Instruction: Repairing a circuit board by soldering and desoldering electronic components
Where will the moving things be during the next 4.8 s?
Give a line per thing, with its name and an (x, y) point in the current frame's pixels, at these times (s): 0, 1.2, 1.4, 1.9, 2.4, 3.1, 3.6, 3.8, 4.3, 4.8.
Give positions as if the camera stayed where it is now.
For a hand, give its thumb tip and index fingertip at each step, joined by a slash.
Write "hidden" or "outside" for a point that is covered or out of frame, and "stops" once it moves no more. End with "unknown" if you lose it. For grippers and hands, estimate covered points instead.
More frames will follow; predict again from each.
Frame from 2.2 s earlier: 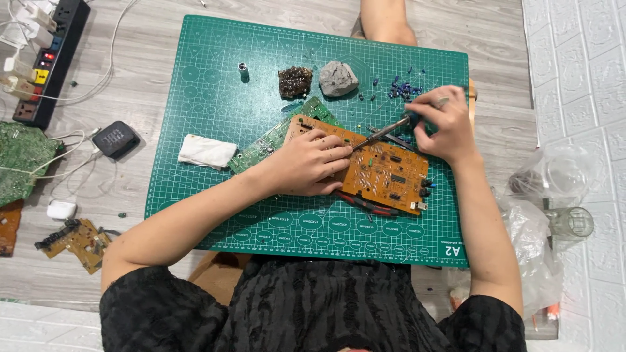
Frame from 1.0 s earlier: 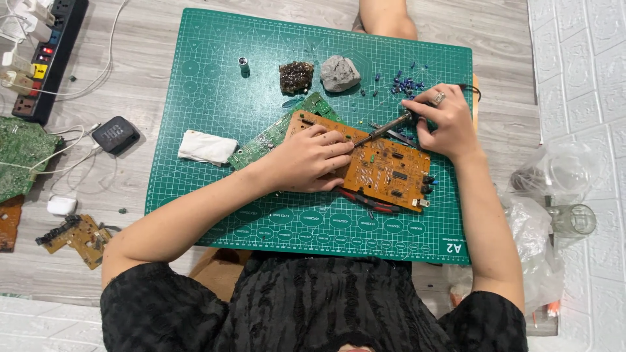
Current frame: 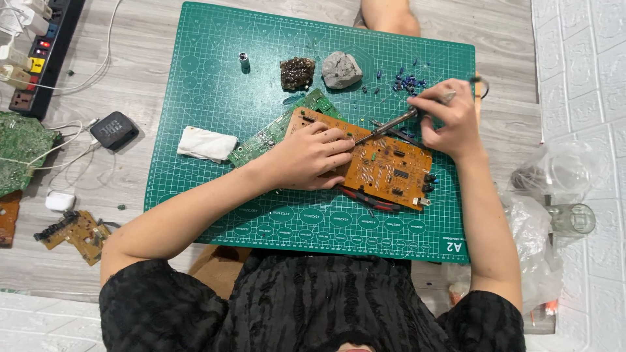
right hand: (427, 115)/(410, 101) (427, 109)/(410, 101) (425, 111)/(409, 104) (422, 111)/(407, 103) (423, 114)/(405, 105) (420, 116)/(405, 105) (421, 115)/(411, 103) (409, 122)/(409, 104) stops

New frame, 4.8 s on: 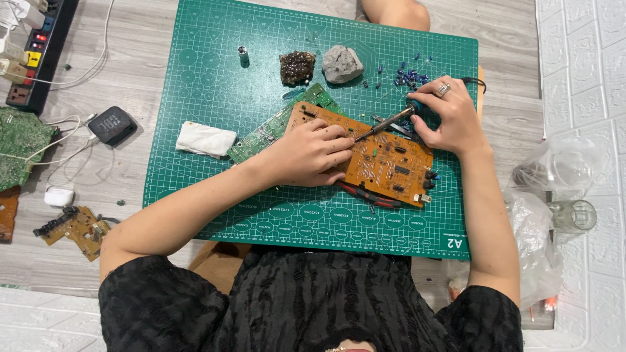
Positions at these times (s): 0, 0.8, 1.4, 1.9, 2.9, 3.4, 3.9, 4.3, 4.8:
right hand: (411, 115)/(411, 98) (412, 116)/(412, 99) (414, 116)/(413, 98) (411, 114)/(410, 100) (411, 105)/(402, 101) (407, 107)/(400, 104) (415, 103)/(407, 101) (407, 106)/(399, 104) (403, 108)/(397, 108)

